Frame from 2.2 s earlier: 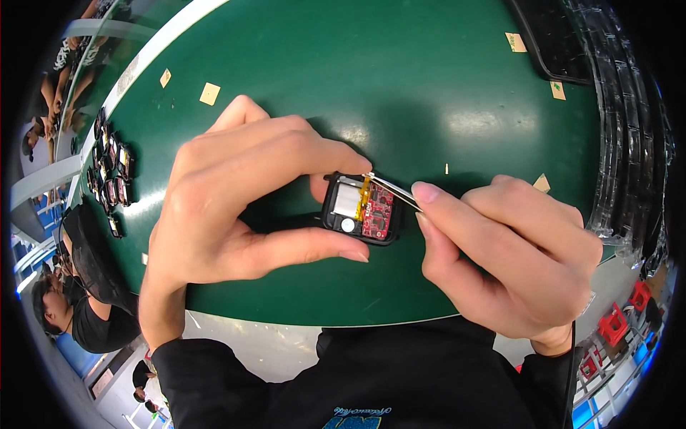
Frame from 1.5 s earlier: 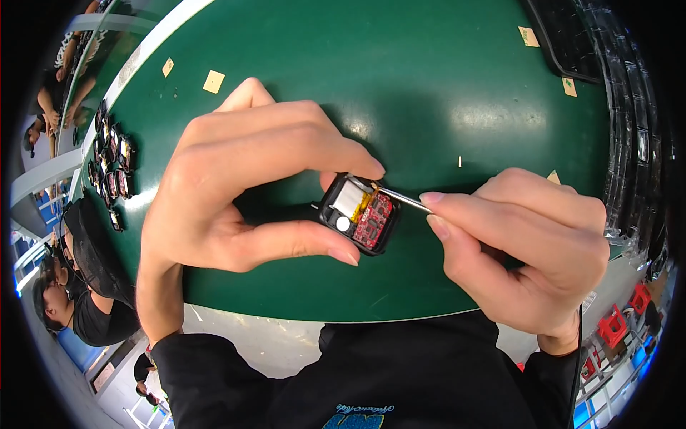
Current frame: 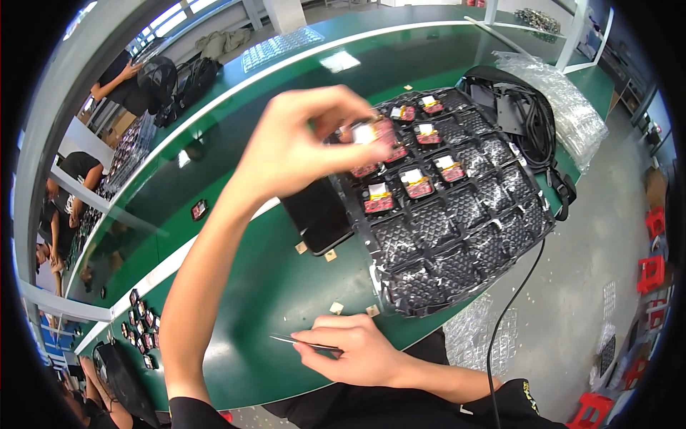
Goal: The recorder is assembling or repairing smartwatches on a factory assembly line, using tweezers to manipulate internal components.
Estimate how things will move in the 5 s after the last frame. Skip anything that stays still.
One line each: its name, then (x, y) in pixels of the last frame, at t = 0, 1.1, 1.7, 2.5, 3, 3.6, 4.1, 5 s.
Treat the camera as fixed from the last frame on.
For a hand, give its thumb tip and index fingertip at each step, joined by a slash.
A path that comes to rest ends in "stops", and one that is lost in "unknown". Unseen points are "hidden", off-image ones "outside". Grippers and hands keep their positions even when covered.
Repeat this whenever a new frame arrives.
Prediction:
metal tweezers: (305, 343) (319, 338) (312, 331) (291, 329) (288, 330) (290, 334) (293, 336) (296, 336)
open smartwatch case with red circuit board: (370, 145) (447, 132) stops
open smartwatch case with red circuit board: (199, 209) (219, 261) (202, 326) (231, 327) (225, 327) (232, 332) (233, 334) (230, 337)
left hand: (375, 158)/(366, 123) (250, 265)/(252, 237) (261, 332)/(256, 299) (273, 368)/(268, 320) (275, 365)/(264, 320) (264, 371)/(261, 327) stops
right hand: (301, 349)/(293, 336) (311, 336)/(306, 326) (316, 335)/(306, 324) (307, 332)/(294, 325) (308, 333)/(287, 323) (310, 334)/(291, 328) (311, 336)/(296, 331) (314, 339)/(299, 331)

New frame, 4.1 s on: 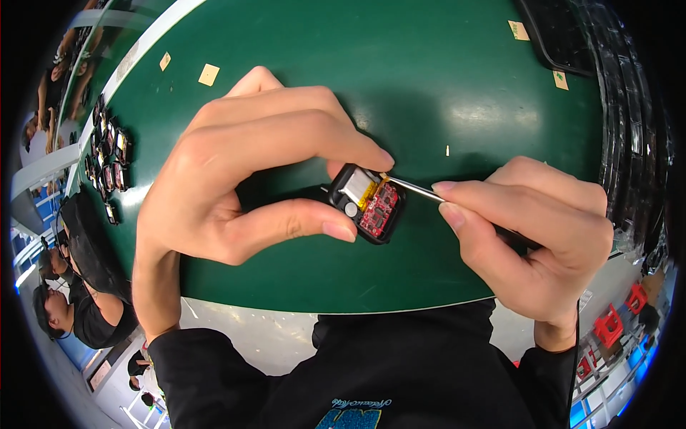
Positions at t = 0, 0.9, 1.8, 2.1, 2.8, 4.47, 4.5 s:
metal tweezers: (427, 193) (431, 195) (430, 197) (428, 203) (476, 236) (485, 188) (485, 189)
open smartwatch case with red circuit board: (367, 203) (370, 202) (367, 208) (363, 203) (478, 119) hidden hidden
left hand: (348, 266)/(359, 161) (346, 263)/(362, 160) (350, 259)/(359, 169) (345, 251)/(361, 164) (466, 187)/(497, 46) (168, 13)/outside (192, 7)/outside
right hand: (464, 206)/(450, 188) (467, 215)/(451, 190) (465, 210)/(450, 187) (462, 218)/(450, 199) (467, 241)/(466, 217) (486, 200)/(489, 178) (488, 201)/(492, 178)

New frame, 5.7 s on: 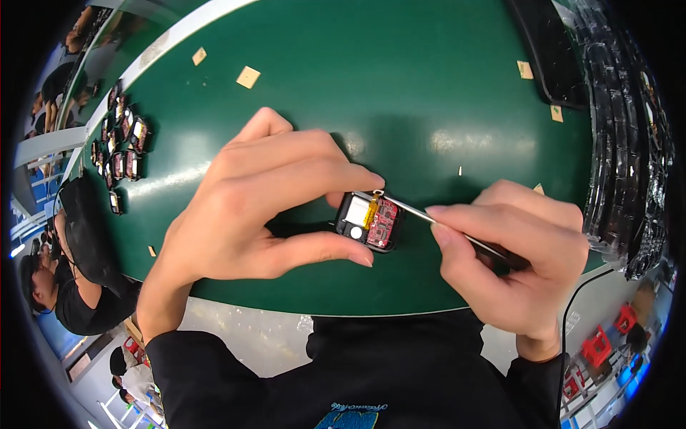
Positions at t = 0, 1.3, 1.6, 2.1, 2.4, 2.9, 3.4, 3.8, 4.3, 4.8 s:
metal tweezers: (427, 218) (414, 222) (413, 222) (406, 227) (432, 227) (462, 258) (459, 249) (484, 249) (478, 232) (481, 234)
open smartwatch case with red circuit board: (369, 220) (360, 234) (360, 233) (356, 236) (355, 216) (420, 68) (637, 96) (651, 117) (651, 117) hidden
open smartwatch case with red circuit board: (140, 133) (140, 133) (140, 133) (140, 133) (140, 133) (140, 133) (140, 133) (140, 133) (153, 126) (320, 110)
left hand: (357, 272)/(366, 183) (338, 291)/(347, 190) (342, 293)/(351, 192) (341, 287)/(350, 203) (347, 265)/(362, 185) (468, 125)/(475, 21) unknown
right hand: (452, 231)/(441, 211) (445, 235)/(433, 216) (446, 232)/(431, 213) (440, 235)/(423, 215) (458, 239)/(451, 222) (451, 266)/(452, 247) (454, 255)/(449, 232) (476, 249)/(482, 230) (476, 237)/(480, 217) (478, 235)/(483, 216)

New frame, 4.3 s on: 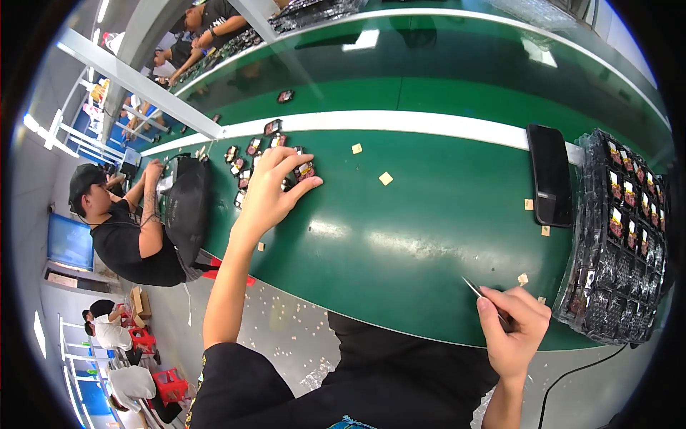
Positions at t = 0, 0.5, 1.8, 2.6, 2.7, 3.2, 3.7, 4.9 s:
metal tweezers: (482, 297) (483, 297) (449, 277) (447, 271) (447, 272) (445, 281) (444, 283) (467, 298)
open smartwatch case with red circuit board: (304, 171) (416, 209) (402, 174) stops
open smartwatch case with red circuit board: (285, 97) (285, 97) (410, 293) (415, 283) (416, 283) (407, 288) (410, 287) (415, 266)
left hand: (316, 183)/(308, 157) (423, 233)/(428, 202) (402, 304)/(421, 251) (403, 302)/(422, 247) (401, 304)/(422, 248) (393, 306)/(415, 254) (395, 309)/(416, 260) (405, 281)/(426, 246)
right hand: (481, 301)/(484, 287) (481, 298)/(485, 285) (465, 287)/(459, 272) (463, 286)/(458, 269) (462, 286)/(458, 270) (465, 293)/(457, 278) (466, 295)/(456, 277) (471, 308)/(476, 293)

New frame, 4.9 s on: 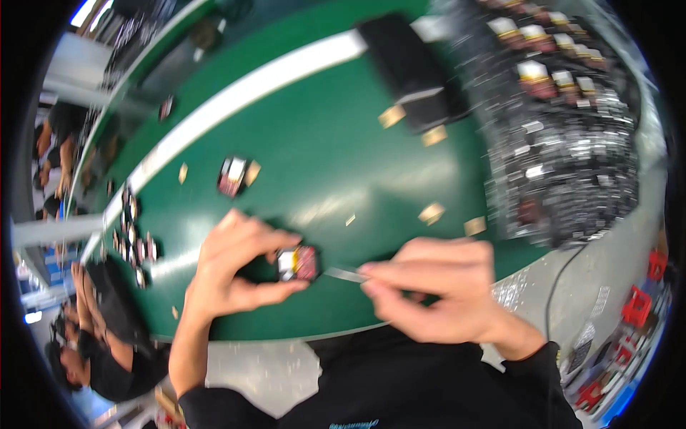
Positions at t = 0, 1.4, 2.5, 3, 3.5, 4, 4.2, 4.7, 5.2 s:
metal tweezers: (362, 278) (382, 276) (383, 252) (368, 243) (368, 246) (361, 239) (359, 241) (363, 249) (361, 252)
open smartwatch case with red circuit board: (297, 264) (597, 103) stops
open smartwatch case with red circuit board: (166, 107) (172, 98) (333, 254) (334, 255) (331, 254) (330, 249) (331, 252) (326, 261) (326, 264)
left hand: (299, 281)/(293, 239) (193, 102)/(190, 86) (336, 289)/(329, 227) (329, 295)/(323, 226) (329, 295)/(321, 225) (333, 289)/(319, 225) (332, 290)/(321, 226) (318, 305)/(320, 233) (323, 310)/(322, 237)
right hand: (377, 283)/(368, 270) (374, 277)/(368, 263) (398, 258)/(388, 244) (389, 248)/(377, 237) (389, 244)/(374, 237) (390, 246)/(374, 233) (387, 247)/(368, 232) (390, 251)/(373, 242) (390, 252)/(371, 243)

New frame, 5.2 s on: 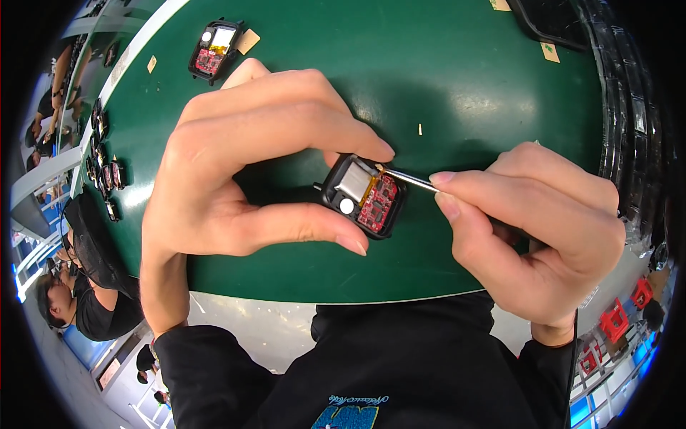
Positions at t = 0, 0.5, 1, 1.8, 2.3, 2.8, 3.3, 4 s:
metal tweezers: (424, 184) (425, 190) (421, 192) (425, 203) (463, 217) (465, 219) (486, 218) (484, 198)
open smartwatch case with red circuit board: (363, 195) (360, 198) (359, 206) (354, 204) (337, 166) hidden hidden hidden
open smartwatch case with red circuit board: hidden hidden hidden (133, 7) (133, 7) (133, 7) (133, 7) outside
left hand: (345, 272)/(360, 148) (342, 274)/(354, 154) (340, 281)/(354, 157) (341, 263)/(352, 164) (335, 197)/(336, 115) unknown
right hand: (466, 195)/(449, 174) (469, 202)/(449, 179) (466, 207)/(445, 182) (469, 217)/(455, 198) (468, 235)/(476, 210) (461, 227)/(456, 204) (466, 218)/(471, 197) (473, 196)/(477, 176)

